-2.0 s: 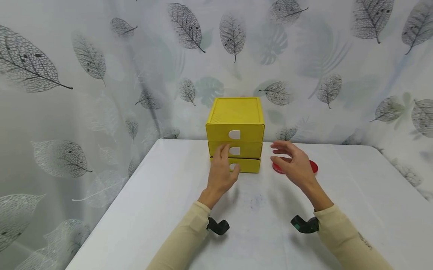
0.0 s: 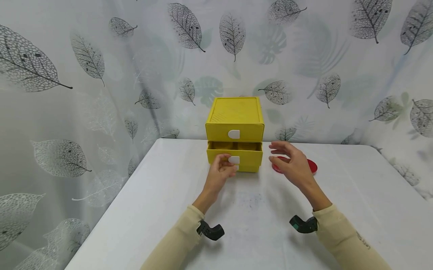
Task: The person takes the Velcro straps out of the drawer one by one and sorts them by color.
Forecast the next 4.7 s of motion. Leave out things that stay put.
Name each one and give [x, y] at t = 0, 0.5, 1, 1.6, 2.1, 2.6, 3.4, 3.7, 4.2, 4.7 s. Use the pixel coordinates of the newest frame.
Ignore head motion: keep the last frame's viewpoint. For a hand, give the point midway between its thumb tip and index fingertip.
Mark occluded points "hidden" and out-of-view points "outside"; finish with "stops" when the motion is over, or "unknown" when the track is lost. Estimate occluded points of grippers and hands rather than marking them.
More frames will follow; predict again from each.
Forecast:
yellow drawer with white tab: [235, 157] [234, 162] [233, 168] [232, 174] [232, 179] stops
yellow Velcro strap roll: [248, 147] [248, 147] [248, 147] [248, 147] [246, 164] [245, 166] [244, 168] [245, 166] [246, 163] [246, 159]
left hand: [236, 162] [235, 169] [233, 175] [232, 182] [232, 187] [233, 190] stops
right hand: [272, 150] [271, 151] [267, 152] [255, 156] [247, 161] [244, 166] [245, 167] [246, 165] [247, 161] [248, 158]

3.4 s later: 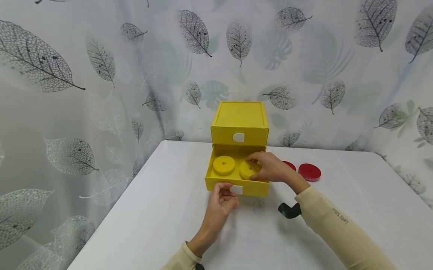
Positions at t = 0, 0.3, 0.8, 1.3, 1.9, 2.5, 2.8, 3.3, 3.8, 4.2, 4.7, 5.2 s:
yellow Velcro strap roll: [251, 169] [251, 167] [253, 164] [254, 160] [260, 159] [267, 159] [270, 159] [277, 159] [282, 161] [284, 163] [288, 165] [290, 167]
right hand: [249, 170] [250, 168] [252, 164] [253, 161] [258, 159] [264, 159] [267, 159] [273, 158] [278, 161] [281, 163] [284, 165] [287, 167]

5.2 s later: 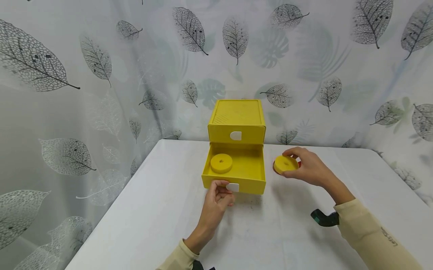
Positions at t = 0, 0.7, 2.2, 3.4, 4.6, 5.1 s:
yellow Velcro strap roll: [286, 165] [288, 168] [289, 177] [287, 183] stops
right hand: [284, 165] [285, 169] [286, 178] [285, 182] [284, 184] [285, 168]

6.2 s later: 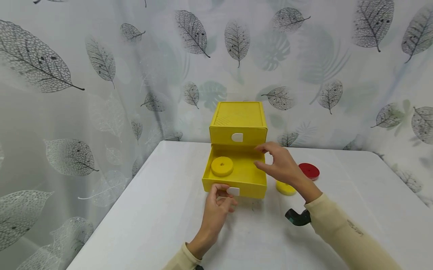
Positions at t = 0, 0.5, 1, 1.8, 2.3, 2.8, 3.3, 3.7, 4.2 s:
right hand: [257, 157] [244, 159] [234, 164] [226, 167] [224, 166] [223, 166] [225, 166] [227, 164] [230, 162]

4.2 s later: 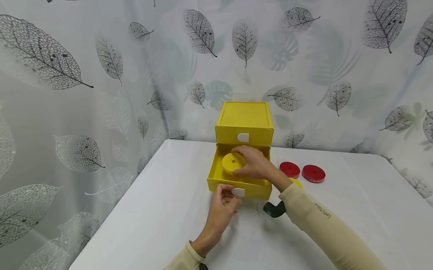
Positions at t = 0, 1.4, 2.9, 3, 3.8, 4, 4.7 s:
yellow Velcro strap roll: [234, 163] [239, 162] [260, 159] [262, 159] [272, 160] [275, 161] [284, 162]
right hand: [235, 162] [239, 162] [260, 160] [261, 159] [271, 160] [275, 160] [283, 162]

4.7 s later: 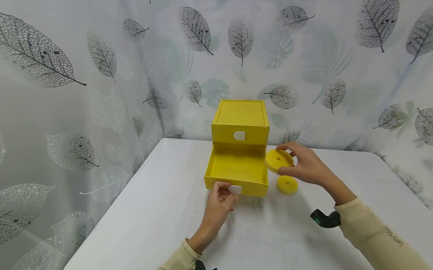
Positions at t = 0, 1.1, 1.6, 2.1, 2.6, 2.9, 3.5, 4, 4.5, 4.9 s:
yellow Velcro strap roll: [279, 160] [293, 166] [299, 168] [305, 172] [308, 174] [310, 176] [311, 180] [312, 184] stops
right hand: [279, 160] [293, 165] [299, 168] [303, 171] [306, 174] [308, 176] [310, 180] [312, 183] stops

